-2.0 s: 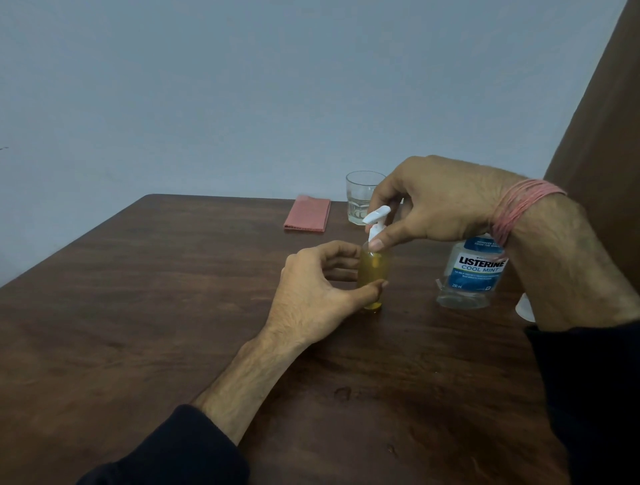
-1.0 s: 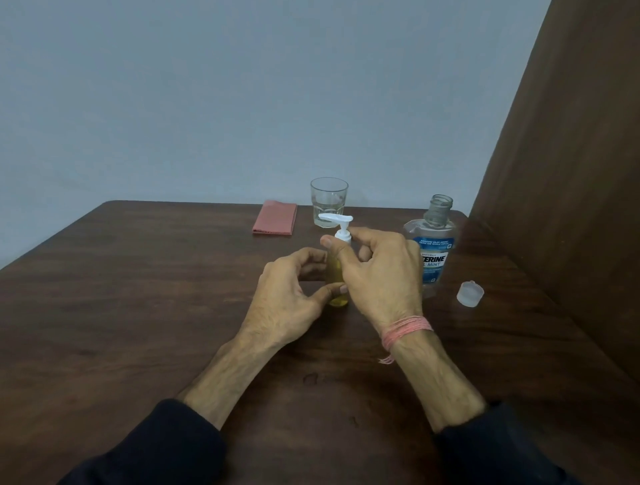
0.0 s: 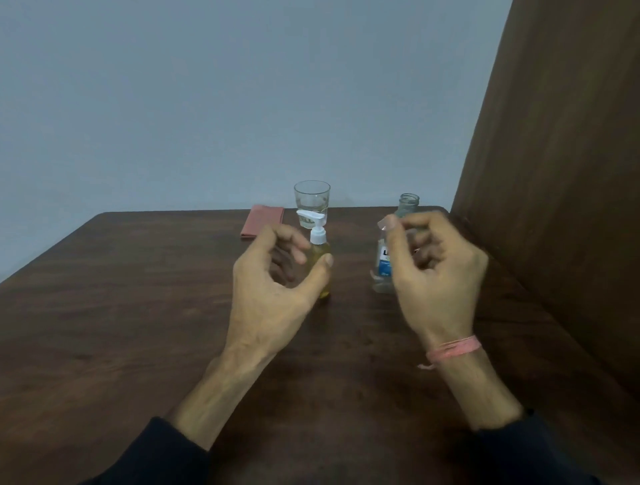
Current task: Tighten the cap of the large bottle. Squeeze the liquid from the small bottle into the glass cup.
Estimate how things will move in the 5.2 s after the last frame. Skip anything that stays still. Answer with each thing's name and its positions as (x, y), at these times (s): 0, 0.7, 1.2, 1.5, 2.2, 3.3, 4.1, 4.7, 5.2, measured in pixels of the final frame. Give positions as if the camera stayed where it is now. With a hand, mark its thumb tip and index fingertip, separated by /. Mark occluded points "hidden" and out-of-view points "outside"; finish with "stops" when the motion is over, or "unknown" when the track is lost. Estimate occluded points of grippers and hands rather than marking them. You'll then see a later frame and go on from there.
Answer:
small bottle of yellow liquid: (319, 268) (319, 268) (319, 268) (319, 268) (319, 268) (319, 268) (343, 255) (336, 268) (328, 274)
white pump head: (316, 226) (316, 226) (316, 226) (316, 226) (316, 226) (316, 226) (342, 216) (326, 232) (317, 239)
translucent white bottle cap: (449, 277) (462, 264) (427, 201) (436, 210) (430, 210) (436, 211) stops
large Listerine bottle: (390, 251) (410, 252) (419, 264) (419, 265) (418, 262) (428, 258) stops
clear glass cup: (312, 202) (312, 202) (312, 202) (312, 202) (312, 202) (312, 202) (315, 198) (274, 262) (273, 256)
left hand: (327, 259)/(304, 244) (418, 251)/(396, 229) (427, 262)/(406, 236) (424, 264)/(401, 237) (423, 266)/(400, 236) (292, 274)/(270, 264) (340, 211)/(301, 195) (295, 280)/(273, 236) (294, 278)/(265, 223)
right hand: (397, 216)/(401, 228) (447, 261)/(458, 247) (418, 206)/(417, 189) (419, 216)/(428, 198) (414, 204)/(425, 194) (308, 273)/(314, 201) (326, 262)/(348, 197) (315, 273)/(318, 212) (311, 277)/(309, 223)

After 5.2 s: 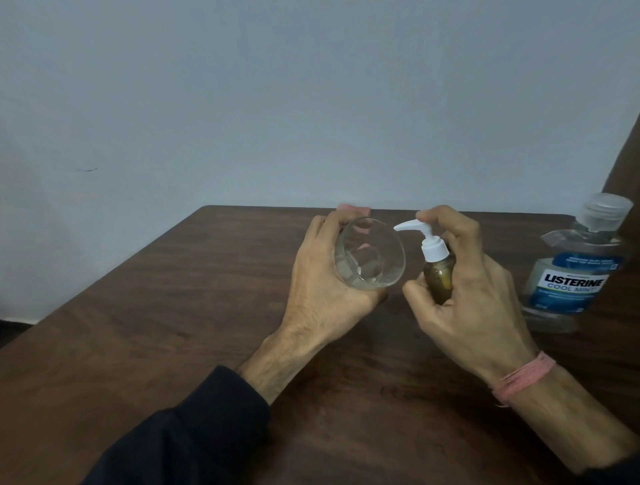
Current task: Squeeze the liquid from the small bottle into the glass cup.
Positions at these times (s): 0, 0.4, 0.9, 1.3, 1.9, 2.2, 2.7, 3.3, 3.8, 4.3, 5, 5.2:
small bottle of yellow liquid: (440, 281) (442, 280) (444, 276) (452, 261) (450, 284) (450, 285) (453, 277) (453, 277) (453, 277) (453, 277) (471, 250) (477, 226)
white pump head: (428, 238) (431, 238) (433, 232) (455, 220) (474, 230) (463, 234) (455, 229) (455, 229) (455, 229) (455, 229) (474, 206) (479, 186)
clear glass cup: (368, 255) (370, 256) (370, 257) (378, 262) (365, 268) (371, 277) (372, 276) (398, 233) (406, 202) stops
left hand: (390, 282)/(363, 217) (402, 276)/(367, 218) (400, 280)/(363, 221) (414, 290)/(371, 234) (408, 280)/(356, 234) (416, 297)/(360, 241) (373, 296)/(357, 243) (388, 226)/(393, 223) (385, 191)/(394, 194) (420, 291)/(433, 243) (481, 257)/(456, 232) (487, 232)/(463, 214)
right hand: (416, 283)/(423, 217) (418, 281)/(429, 216) (413, 279)/(429, 205) (434, 260)/(464, 196) (455, 266)/(473, 205) (449, 268)/(463, 209) (431, 263)/(456, 202) (444, 249)/(452, 191) (442, 249)/(454, 189) (444, 250)/(454, 202) (484, 187)/(478, 192) (488, 176)/(482, 177)

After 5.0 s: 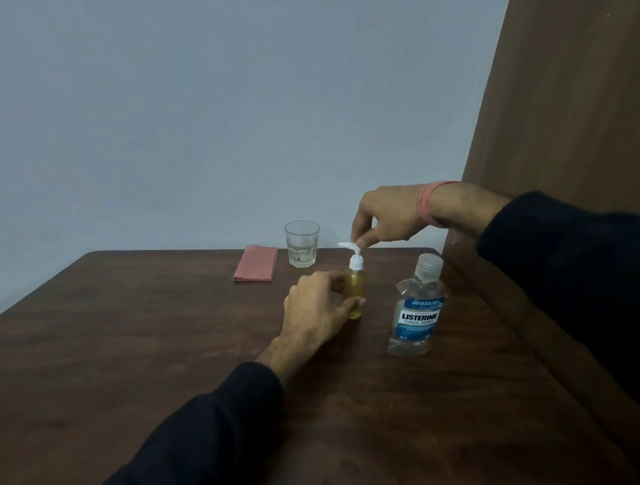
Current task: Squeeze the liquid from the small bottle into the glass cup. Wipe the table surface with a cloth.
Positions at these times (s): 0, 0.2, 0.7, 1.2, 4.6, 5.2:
small bottle of yellow liquid: (354, 292) (361, 268) (358, 239) stops
white pump head: (355, 255) (361, 234) (359, 212) stops
folded pink cloth: (257, 264) (257, 264) (257, 264) (257, 264) (261, 357) (310, 358)
left hand: (364, 296)/(345, 274) (369, 271)/(352, 255) (364, 246)/(348, 240) (294, 278)/(288, 265) (333, 283)/(323, 265) (238, 344)/(230, 325)
right hand: (358, 243)/(356, 245) (365, 228)/(361, 228) (364, 216)/(357, 199) (398, 238)/(391, 228) (312, 394)/(285, 365) (344, 436)/(312, 380)

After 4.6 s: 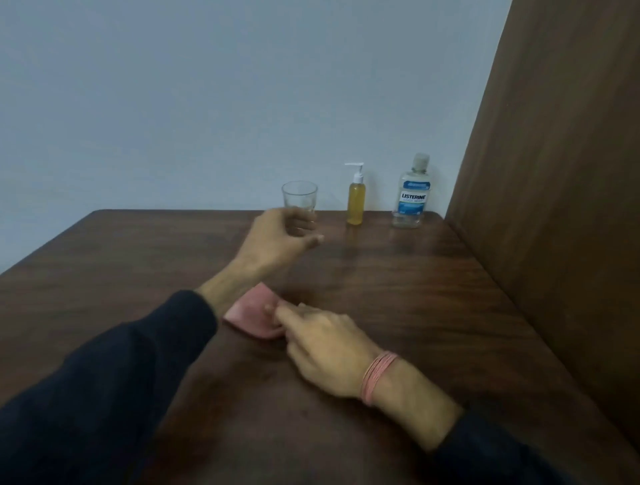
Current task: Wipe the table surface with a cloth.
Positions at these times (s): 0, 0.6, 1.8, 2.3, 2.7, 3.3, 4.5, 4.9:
folded pink cloth: (257, 312) (303, 314) (440, 375) (214, 370) (380, 254) (298, 366) (372, 387) (361, 394)
left hand: (324, 242)/(315, 223) (228, 295)/(222, 278) (227, 296)/(223, 280) (201, 265)/(212, 270) (201, 257)/(213, 276) (192, 267)/(157, 295) (195, 268)/(177, 285) (204, 272)/(176, 293)
right hand: (295, 342)/(272, 315) (322, 378)/(296, 329) (390, 395)/(426, 352) (169, 404)/(193, 342) (337, 256)/(368, 244) (272, 384)/(269, 322) (354, 412)/(394, 367) (457, 336)/(486, 321)

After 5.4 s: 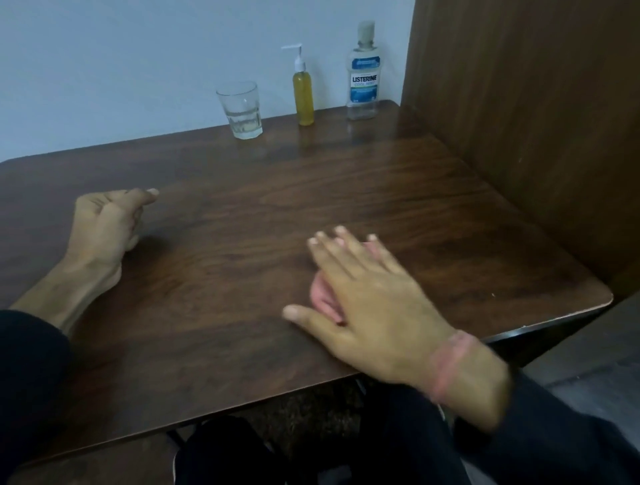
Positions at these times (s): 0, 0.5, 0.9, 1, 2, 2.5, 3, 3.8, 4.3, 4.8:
folded pink cloth: (328, 293) hidden hidden hidden (396, 220) (349, 147) (258, 155) (215, 324) (382, 212) (327, 148)
left hand: (154, 194)/(119, 225) (108, 160)/(122, 223) (114, 170)/(112, 205) (113, 181)/(106, 200) (129, 197)/(105, 210) (132, 201)/(107, 211) (131, 198)/(110, 211) (130, 197)/(110, 206) unknown
right hand: (292, 310)/(318, 244) (360, 149)/(381, 139) (251, 158)/(266, 145) (227, 177)/(239, 157) (376, 221)/(398, 182) (331, 145)/(357, 129) (240, 155)/(266, 135) (192, 356)/(196, 283) (371, 216)/(378, 183) (308, 148)/(340, 133)

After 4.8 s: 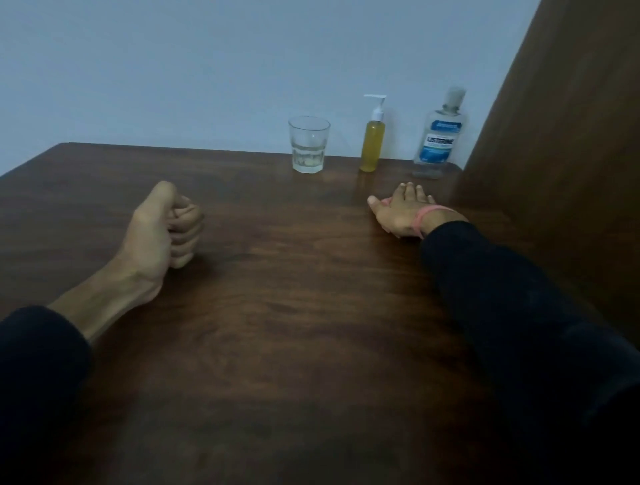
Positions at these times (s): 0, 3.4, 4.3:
folded pink cloth: (387, 201) hidden (241, 368)

